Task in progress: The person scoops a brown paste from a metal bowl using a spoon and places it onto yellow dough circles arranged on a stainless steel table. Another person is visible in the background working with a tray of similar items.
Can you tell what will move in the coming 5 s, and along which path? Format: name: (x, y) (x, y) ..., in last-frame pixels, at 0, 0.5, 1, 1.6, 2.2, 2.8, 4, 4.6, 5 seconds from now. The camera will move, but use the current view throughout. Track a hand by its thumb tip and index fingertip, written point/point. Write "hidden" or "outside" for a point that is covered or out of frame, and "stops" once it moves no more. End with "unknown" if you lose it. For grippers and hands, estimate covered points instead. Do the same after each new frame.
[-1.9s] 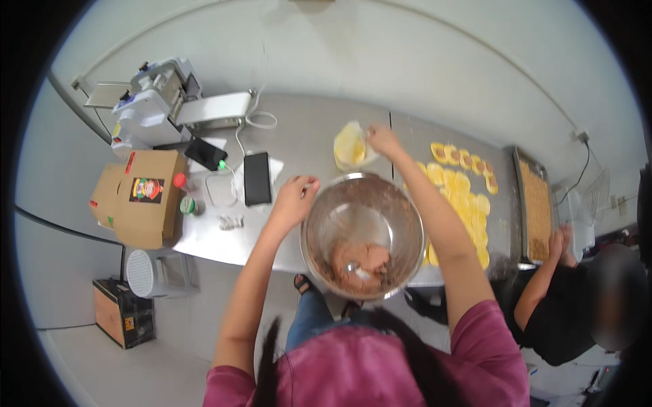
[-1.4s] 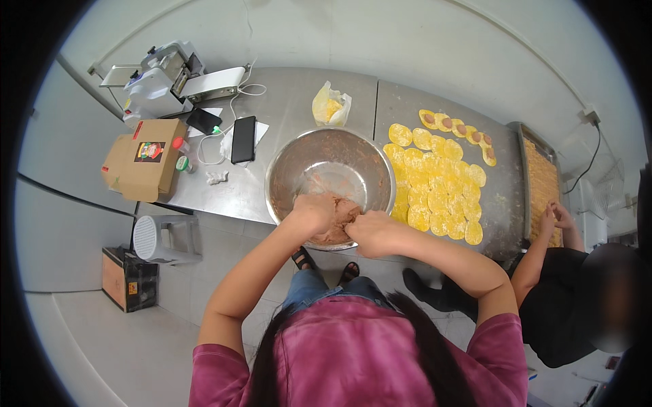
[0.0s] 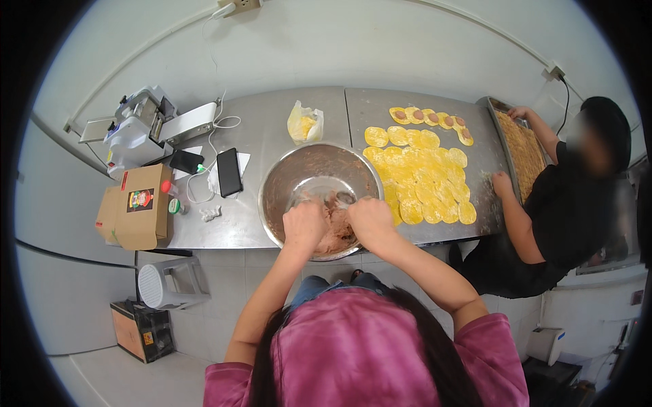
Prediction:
metal spoon with white-marked handle: (319, 203) (316, 204) (314, 204) (319, 211) (314, 209) (291, 212) (293, 210) (300, 213) (300, 216)
plain metal spoon: (343, 200) (340, 199) (336, 202) (390, 175) (478, 201) (340, 216) (338, 196) (347, 209) (352, 205)
dollop of brown paste: hidden (323, 201) (320, 200) (377, 159) (466, 210) stops
left hand: (319, 208)/(314, 208) (311, 208)/(306, 212) (309, 207)/(303, 213) (312, 217)/(308, 221) (305, 214)/(301, 219) (279, 216)/(275, 227) (278, 215)/(283, 225) (287, 214)/(288, 226) (285, 216)/(288, 228)
right hand: (357, 217)/(359, 218) (353, 216)/(354, 217) (351, 221)/(354, 221) (406, 195)/(399, 194) (480, 220)/(479, 220) (358, 216)/(361, 216) (362, 216)/(356, 207) (364, 219)/(362, 215) (371, 215)/(368, 212)

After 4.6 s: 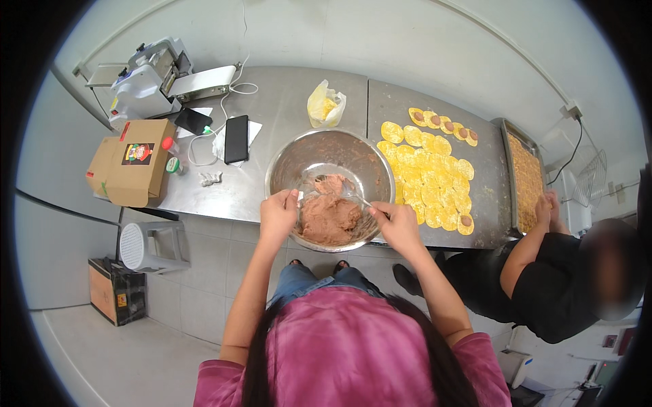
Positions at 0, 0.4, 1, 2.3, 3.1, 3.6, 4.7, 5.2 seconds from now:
plain metal spoon: (358, 197) (362, 194) (344, 188) (344, 190) (343, 191) (341, 197) (479, 220) (449, 192)
dollop of brown paste: (330, 184) (328, 188) (318, 182) (318, 183) (319, 178) (321, 184) (480, 202) (465, 208)
left hand: (295, 191)/(293, 204) (292, 193)/(292, 206) (294, 184)/(297, 200) (286, 190)/(288, 203) (302, 184)/(295, 196) (307, 197)/(302, 202) (290, 181)/(285, 196) (303, 192)/(296, 204)
right hand: (373, 210)/(371, 206) (379, 207)/(377, 204) (371, 219)/(361, 194) (362, 204)/(355, 196) (355, 215)/(356, 203) (352, 209)/(353, 211) (470, 245)/(471, 243) (445, 212)/(440, 211)

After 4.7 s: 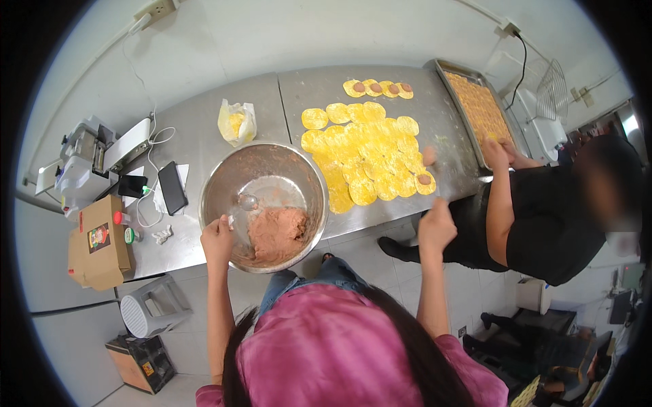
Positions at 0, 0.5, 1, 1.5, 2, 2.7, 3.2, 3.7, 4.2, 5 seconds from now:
metal spoon with white-marked handle: (239, 210) (255, 220) (230, 222) (230, 227) (225, 228) (224, 224) (230, 225) (226, 221) (225, 230) (228, 229)
plain metal spoon: (433, 177) (384, 162) (283, 225) (267, 243) (270, 238) (264, 248) (256, 205) (255, 208) (247, 215) (253, 211)
dollop of brown paste: (429, 156) (414, 170) (399, 183) stops
dollop of brown paste: hidden hidden hidden hidden (246, 241) (247, 252) (235, 213) (231, 207) (231, 218) (237, 216)
left hand: (223, 215)/(226, 230) (237, 221)/(238, 233) (215, 228)/(222, 240) (219, 239)/(229, 245) (212, 239)/(224, 248) (213, 236)/(225, 244) (216, 232)/(228, 243) (211, 227)/(222, 239) (210, 235)/(225, 246) (213, 232)/(227, 247)
right hand: (432, 207)/(433, 203) (387, 184)/(382, 185) (307, 222)/(305, 220) (286, 250)/(288, 248) (287, 239)/(281, 238) (278, 251)/(281, 247) (287, 216)/(268, 201) (294, 223)/(269, 207) (288, 228)/(261, 211) (289, 228)/(266, 209)

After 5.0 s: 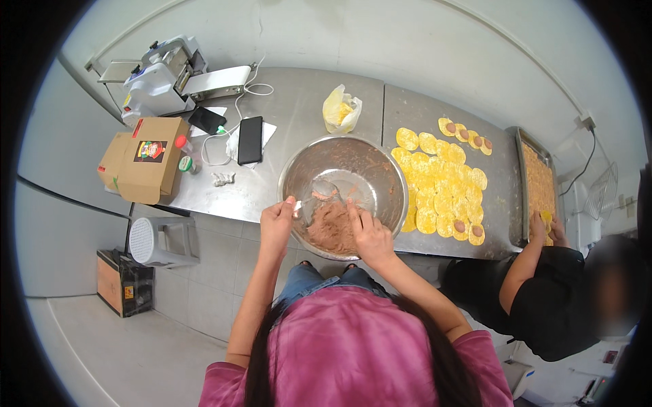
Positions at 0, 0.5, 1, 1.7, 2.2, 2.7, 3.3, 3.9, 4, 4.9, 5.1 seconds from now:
metal spoon with white-marked handle: (307, 200) (301, 198) (300, 191) (304, 195) (309, 196) (310, 199) (325, 195) (328, 191) (329, 191) (337, 196) (335, 197)
plain metal spoon: (337, 195) (347, 185) (335, 197) (336, 193) (339, 192) (346, 193) (349, 190) (357, 192) (356, 189) (491, 230) (460, 234)
dollop of brown paste: (321, 193) (313, 189) (314, 179) (321, 185) (324, 186) (325, 191) (332, 187) (334, 186) (335, 186) (494, 213) (443, 222)
left hand: (291, 197)/(297, 216) (282, 199)/(290, 213) (283, 194)/(286, 210) (289, 194)/(295, 213) (294, 194)/(299, 213) (291, 197)/(297, 215) (318, 199)/(308, 209) (319, 195)/(310, 204) (323, 196)/(312, 205) (318, 191)/(316, 210) (318, 193)/(316, 211)
right hand: (361, 225)/(352, 199) (358, 208)/(355, 196) (344, 216)/(336, 207) (364, 226)/(354, 200) (365, 225)/(358, 198) (365, 225)/(359, 198) (368, 224)/(363, 205) (371, 227)/(370, 208) (376, 225)/(374, 209) (477, 248)/(476, 244) (455, 252)/(456, 249)

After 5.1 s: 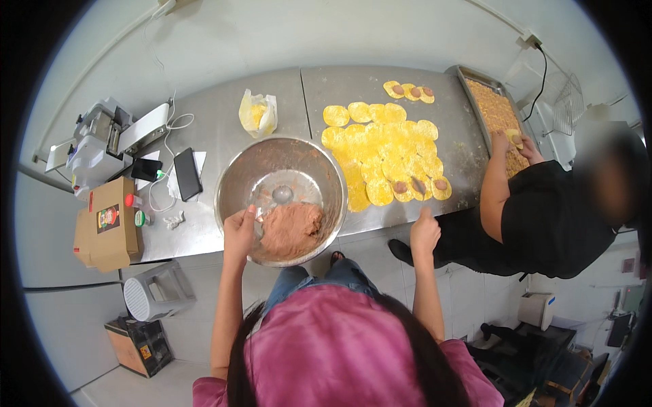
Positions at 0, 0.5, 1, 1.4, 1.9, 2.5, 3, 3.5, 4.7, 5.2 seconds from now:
metal spoon with white-marked handle: (271, 202) (270, 211) (264, 207) (272, 207) (229, 203) (247, 211) stops
plain metal spoon: (422, 193) (308, 193) (294, 228) (297, 239) (292, 232) (293, 197) (294, 195) (288, 199) (298, 184) (284, 204)
dollop of brown paste: hidden hidden hidden hidden (270, 233) (260, 200) (270, 200) (271, 202) (265, 201) (262, 201)
left hand: (252, 205)/(258, 224) (253, 211)/(253, 227) (254, 220)/(255, 231) (263, 222)/(264, 234) (223, 216)/(231, 229) (236, 212)/(242, 231) (244, 211)/(249, 229) (248, 210)/(251, 231) (238, 218)/(242, 234) (241, 216)/(238, 234)
right hand: (423, 213)/(423, 210) (338, 201)/(329, 197) (309, 232)/(313, 230) (316, 243)/(320, 241) (308, 232)/(308, 240) (326, 217)/(311, 197) (326, 217)/(308, 192) (323, 221)/(301, 198) (320, 208)/(309, 192) (312, 228)/(299, 211)

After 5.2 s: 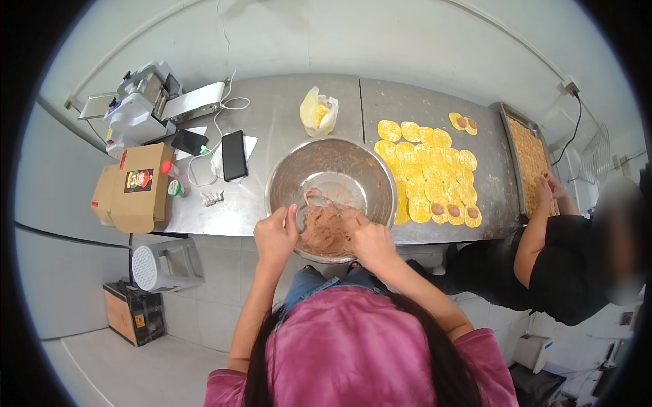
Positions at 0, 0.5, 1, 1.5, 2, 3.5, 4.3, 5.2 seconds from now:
metal spoon with white-marked handle: (306, 203) (307, 204) (327, 200) (330, 201) (326, 205) (315, 203) (300, 202) (307, 203)
plain metal spoon: (335, 203) (342, 198) (362, 195) (351, 199) (455, 180) (334, 241) (340, 198) (340, 198)
dollop of brown paste: (315, 196) (316, 198) (334, 193) (334, 196) (447, 162) (417, 211) stops
left hand: (294, 206)/(286, 223) (297, 206)/(289, 223) (318, 207)/(306, 223) (327, 207)/(315, 219) (317, 209)/(306, 222) (301, 214)/(301, 224) (288, 200)/(291, 219) (294, 201)/(295, 221)
right hand: (358, 231)/(348, 214) (363, 226)/(358, 206) (378, 218)/(374, 205) (369, 229)/(366, 215) (452, 204)/(451, 197) (351, 248)/(352, 247) (371, 223)/(357, 201) (367, 224)/(357, 200)

